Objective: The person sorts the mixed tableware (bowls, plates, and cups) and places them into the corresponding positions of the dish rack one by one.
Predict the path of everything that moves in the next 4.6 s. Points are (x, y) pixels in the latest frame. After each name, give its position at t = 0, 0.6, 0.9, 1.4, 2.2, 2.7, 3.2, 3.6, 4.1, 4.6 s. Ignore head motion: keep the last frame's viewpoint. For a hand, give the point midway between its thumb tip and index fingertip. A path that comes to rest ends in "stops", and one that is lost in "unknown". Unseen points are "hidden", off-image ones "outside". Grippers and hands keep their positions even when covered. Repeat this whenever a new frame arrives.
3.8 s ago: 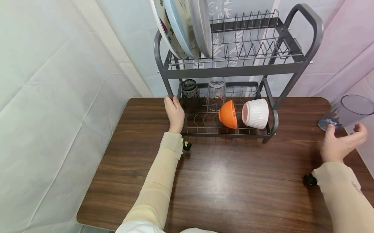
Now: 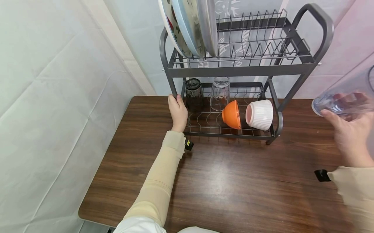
blue-tinted transparent tumbler: (347, 97) (307, 99) (275, 106) (260, 106) (254, 89) (245, 86) (244, 90) (244, 93) (246, 92) hidden
right hand: (344, 103) (303, 109) (287, 114) (276, 109) (270, 91) (258, 85) (253, 83) (248, 82) (248, 82) unknown

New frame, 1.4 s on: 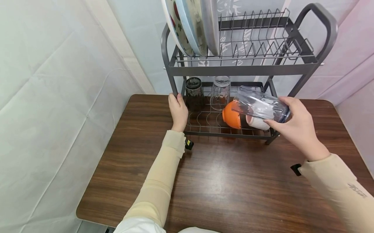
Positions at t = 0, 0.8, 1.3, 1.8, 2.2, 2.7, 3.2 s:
blue-tinted transparent tumbler: (261, 106) (255, 89) (246, 86) (245, 90) (245, 92) (247, 92) hidden
right hand: (278, 109) (272, 91) (259, 85) (254, 83) (250, 82) (249, 81) unknown

